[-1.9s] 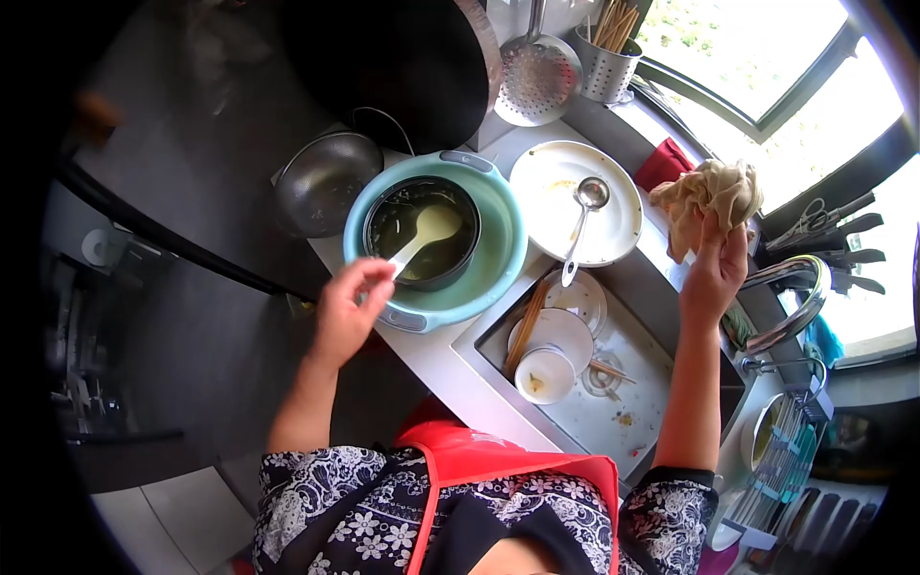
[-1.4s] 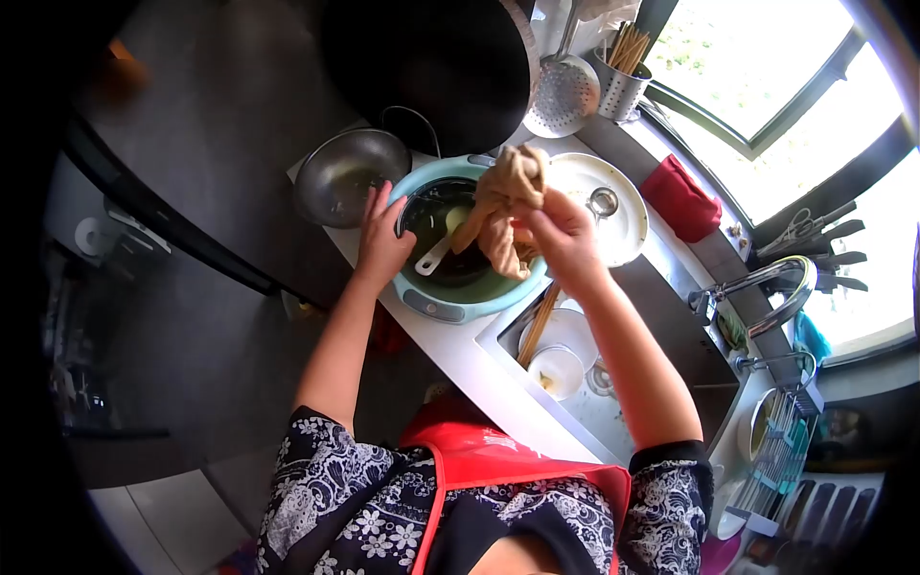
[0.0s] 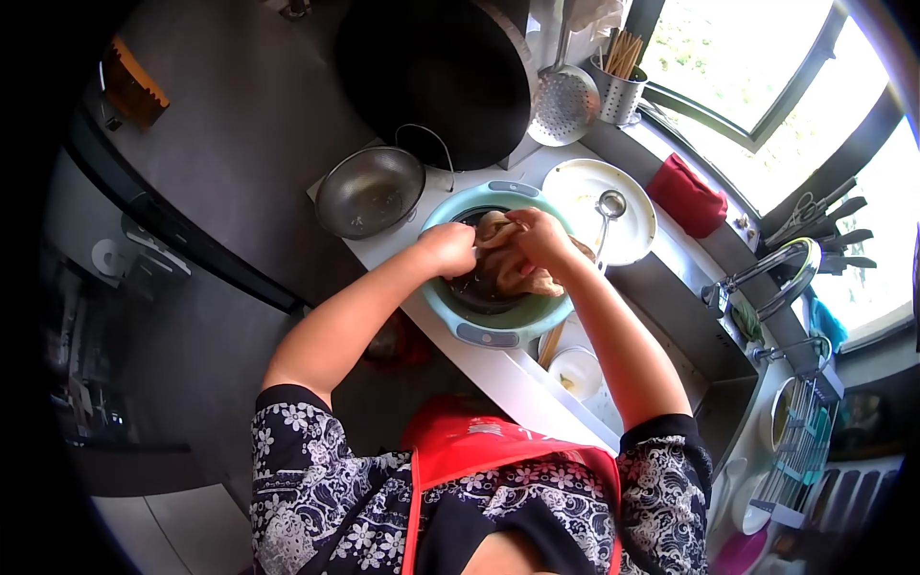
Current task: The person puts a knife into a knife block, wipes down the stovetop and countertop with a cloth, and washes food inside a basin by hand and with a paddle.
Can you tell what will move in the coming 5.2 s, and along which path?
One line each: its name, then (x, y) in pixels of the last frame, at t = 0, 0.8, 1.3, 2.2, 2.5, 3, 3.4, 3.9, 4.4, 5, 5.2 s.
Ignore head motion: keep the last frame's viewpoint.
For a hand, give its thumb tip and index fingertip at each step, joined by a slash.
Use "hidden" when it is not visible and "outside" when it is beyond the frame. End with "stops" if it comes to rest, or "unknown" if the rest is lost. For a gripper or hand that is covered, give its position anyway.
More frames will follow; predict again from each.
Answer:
beige dishcloth: (512, 259) (538, 250) (543, 250) (542, 249) (542, 248) (545, 248) (543, 250) (541, 249) (555, 256) (539, 249) (545, 248)
white rice paddle: hidden (451, 265) (457, 269) (455, 258) (450, 262) (446, 245) (455, 253) (460, 236) (468, 242) (452, 253) (454, 250)
left hand: (470, 263)/(460, 264) (455, 280)/(446, 286) (445, 287)/(432, 293) (459, 276)/(450, 283) (443, 281)/(436, 287) (438, 273)/(434, 274) (451, 283)/(450, 283) (438, 262)/(435, 251) (468, 282)/(465, 282) (439, 289)/(434, 283) (444, 285)/(438, 278)
right hand: (514, 236)/(509, 220) (482, 240)/(490, 236) (489, 240)/(494, 234) (477, 248)/(483, 234) (489, 246)/(490, 233) (478, 245)/(477, 244) (479, 242)/(480, 234) (495, 263)/(494, 261) (507, 223)/(506, 217) (497, 255)/(492, 256) (482, 255)/(478, 251)

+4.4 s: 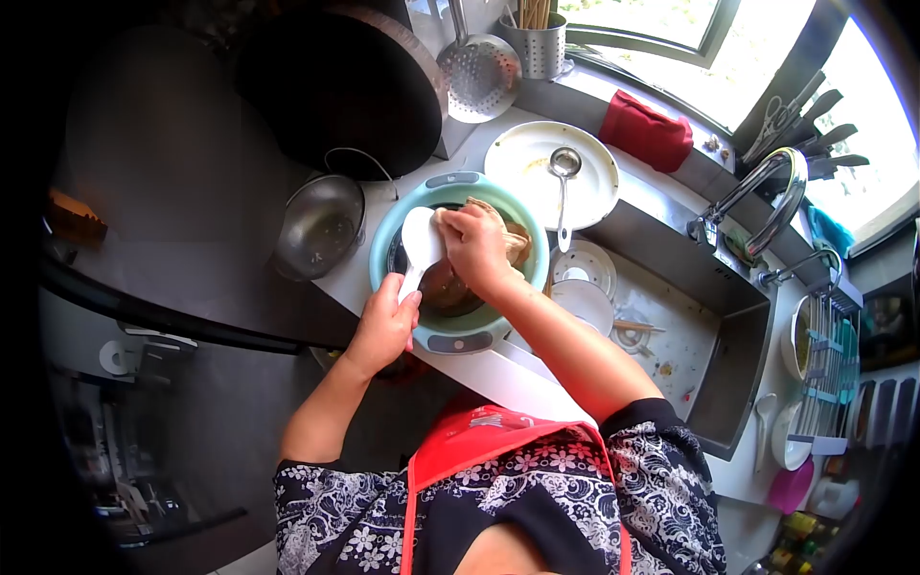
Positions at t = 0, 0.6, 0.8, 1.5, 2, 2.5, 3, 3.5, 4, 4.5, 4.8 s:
beige dishcloth: (503, 241) (491, 235) (491, 235) (489, 238) (489, 243) (496, 235) (494, 244) (477, 247) (485, 243) (484, 231) (480, 229)
white rice paddle: (418, 249) (405, 263) (407, 259) (412, 270) (414, 249) (422, 276) (414, 260) (411, 219) (420, 238) (418, 218) (384, 198)
left hand: (419, 296)/(417, 296) (395, 310)/(390, 305) (400, 304)/(394, 297) (399, 313)/(397, 303) (401, 297)/(398, 287) (409, 320)/(404, 312) (400, 296)/(404, 279) (406, 270)/(411, 254) (409, 199)/(418, 221) (406, 195)/(404, 214) (378, 186)/(379, 206)
right hand: (442, 223)/(441, 216) (449, 254)/(446, 256) (427, 262)/(423, 259) (432, 239)/(427, 234) (420, 254)/(417, 247) (444, 242)/(437, 240) (424, 225)/(423, 222) (404, 251)/(404, 238) (419, 250)/(417, 244) (423, 255)/(421, 251) (436, 272)/(433, 269)

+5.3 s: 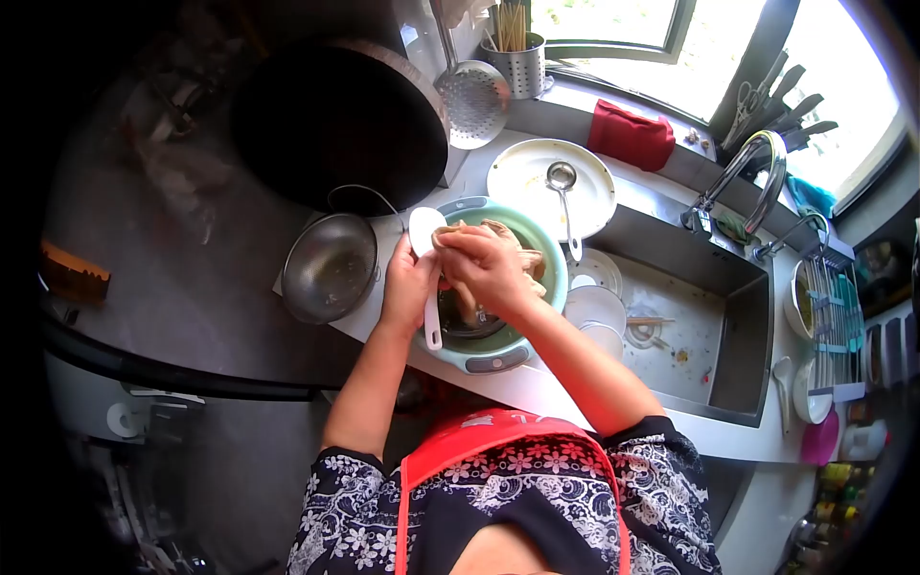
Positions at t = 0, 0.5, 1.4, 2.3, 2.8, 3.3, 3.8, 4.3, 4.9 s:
beige dishcloth: (517, 259) (522, 264) (506, 263) (487, 280) (495, 249) (511, 250) (518, 255) (510, 254) (496, 264)
white rice paddle: (428, 263) (440, 283) (431, 294) (450, 291) (346, 242) (292, 279) (296, 281) (302, 315) (302, 315)
left hand: (433, 249)/(436, 228) (447, 276)/(450, 243) (450, 274)/(452, 246) (455, 291)/(468, 254) (333, 255)/(315, 221) (289, 269)/(291, 260) (283, 259)/(280, 250) (421, 267)/(415, 237) (419, 265)/(426, 242)
right hand: (448, 255)/(443, 242) (461, 242)/(454, 230) (446, 276)/(434, 258) (474, 255)/(474, 253) (483, 281)/(478, 277) (484, 303)/(482, 300) (470, 308)/(471, 307) (450, 264)/(455, 252) (420, 286)/(423, 275)

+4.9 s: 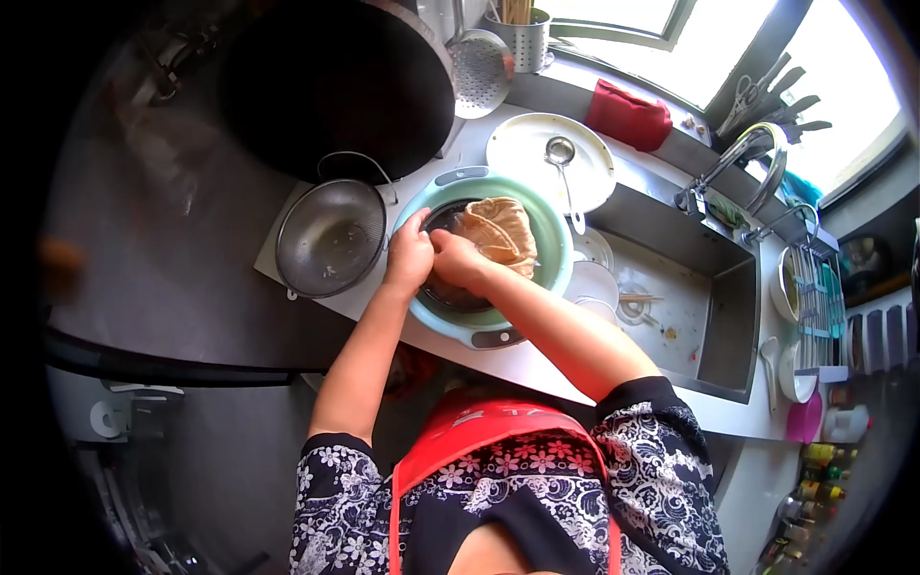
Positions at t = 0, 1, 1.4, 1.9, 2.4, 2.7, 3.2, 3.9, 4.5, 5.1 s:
beige dishcloth: (497, 236) (482, 252) (482, 252) (482, 252) (482, 252) (497, 235) (491, 242) (488, 239) (497, 231) (501, 226)
large white dish: (551, 164) (575, 175) (659, 275) (658, 303) (662, 293) stops
steel ladle with white handle: (565, 177) (576, 171) (637, 284) (643, 307) (652, 287) stops
right hand: (422, 257)/(423, 247) (616, 208)/(608, 206) (697, 309)/(691, 303) (690, 330)/(684, 328) (568, 254)/(558, 234) (451, 288)/(454, 281) (444, 225)/(449, 229) (470, 294)/(467, 295) (467, 297)/(463, 291) (467, 285)/(462, 283)

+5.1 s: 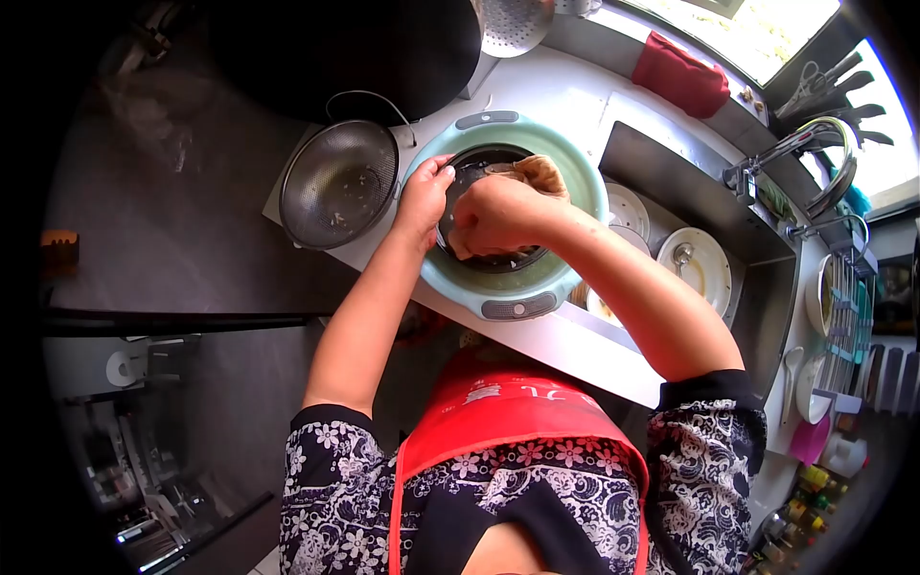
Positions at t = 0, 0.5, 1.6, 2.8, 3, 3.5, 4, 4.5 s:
beige dishcloth: (529, 181) (518, 191) (523, 202) (513, 216) (508, 214) (523, 225) (521, 218) (523, 213)
black inner cooker pot: (494, 208) (495, 207) (493, 212) (513, 225) (505, 225) (507, 222) (524, 214) (521, 209)
left hand: (452, 168)/(459, 158) (452, 167)/(454, 161) (449, 210)/(453, 194) (474, 195)/(489, 158) (463, 202)/(481, 161) (464, 198)/(482, 161) (485, 194)/(503, 156) (482, 198)/(502, 154)
right hand: (482, 247)/(477, 245) (516, 261)/(514, 263) (487, 271)/(482, 263) (519, 276)/(507, 270) (505, 267)/(498, 262) (494, 273)/(472, 266) (501, 275)/(491, 264) (502, 251)/(495, 247)

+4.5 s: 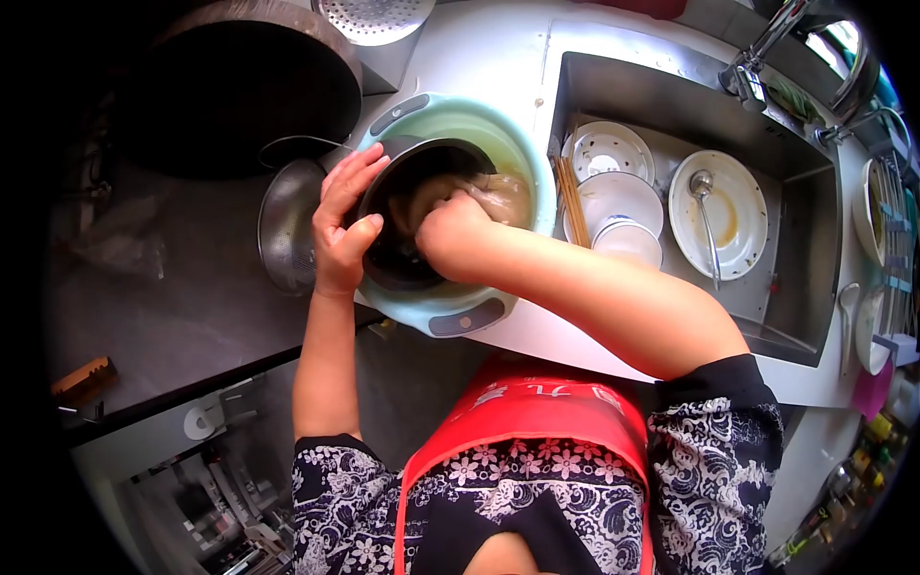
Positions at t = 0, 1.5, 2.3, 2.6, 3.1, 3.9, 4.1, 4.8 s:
beige dishcloth: (474, 197) (461, 220) (460, 225) (459, 213) (467, 214) (462, 221) (461, 213) (461, 211)
black inner cooker pot: (428, 214) (415, 221) stops
left hand: (376, 222)/(386, 163) (349, 237)/(345, 175) (338, 229)/(345, 172) (331, 226)/(348, 173) stops
right hand: (448, 254)/(444, 250) (380, 262)/(371, 262) (367, 253)/(365, 254) (386, 262)/(384, 257) (366, 261)/(372, 257) (365, 266)/(358, 259) (392, 272)/(380, 268) (398, 266)/(394, 266)

